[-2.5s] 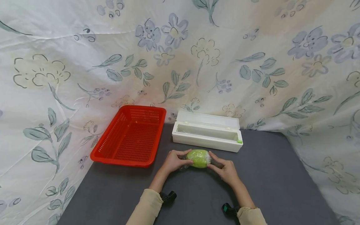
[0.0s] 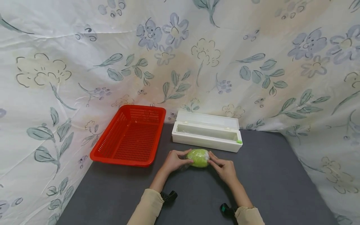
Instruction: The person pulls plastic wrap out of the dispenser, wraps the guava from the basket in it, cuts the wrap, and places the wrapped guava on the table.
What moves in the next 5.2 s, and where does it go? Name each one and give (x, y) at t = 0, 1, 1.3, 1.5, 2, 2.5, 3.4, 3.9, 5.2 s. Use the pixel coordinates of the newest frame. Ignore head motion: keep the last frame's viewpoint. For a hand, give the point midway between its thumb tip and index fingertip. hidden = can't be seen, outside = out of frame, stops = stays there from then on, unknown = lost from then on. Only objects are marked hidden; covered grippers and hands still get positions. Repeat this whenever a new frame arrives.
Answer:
left hand: (194, 156) (192, 153) (193, 156) (194, 154) (197, 161) stops
right hand: (210, 159) (210, 156) (212, 157) (211, 158) (209, 158) (212, 155) (215, 159) (224, 158) (217, 157)

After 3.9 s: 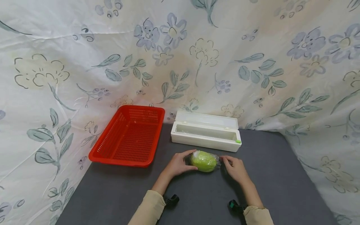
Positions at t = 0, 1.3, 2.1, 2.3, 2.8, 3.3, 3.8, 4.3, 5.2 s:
right hand: (223, 157) (217, 156) (218, 154) (216, 156) (215, 153) (212, 157) (212, 158) (217, 159) (210, 158)

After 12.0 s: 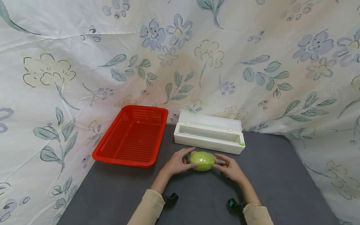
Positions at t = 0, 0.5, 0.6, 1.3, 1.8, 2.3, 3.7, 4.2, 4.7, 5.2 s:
green guava in plastic wrap: (202, 161) (202, 161) (201, 161) (201, 162) (200, 162) (200, 161) (236, 168) (253, 169) (267, 171) (271, 171)
left hand: (198, 159) (196, 161) (196, 160) (199, 161) (197, 164) (196, 164) (233, 170) (251, 172) (265, 173) (269, 173)
right hand: (214, 161) (215, 163) (215, 163) (213, 159) (210, 164) (207, 165) (243, 172) (262, 174) (277, 174) (281, 174)

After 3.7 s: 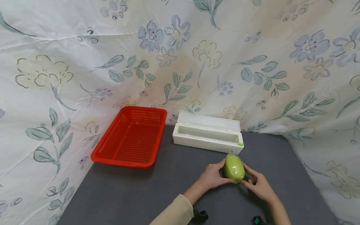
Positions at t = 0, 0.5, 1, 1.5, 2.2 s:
green guava in plastic wrap: (235, 168) (252, 170) (266, 171) (270, 171) (270, 171)
left hand: (232, 170) (250, 172) (264, 173) (267, 173) (265, 175)
right hand: (242, 173) (261, 174) (276, 174) (279, 174) (283, 176)

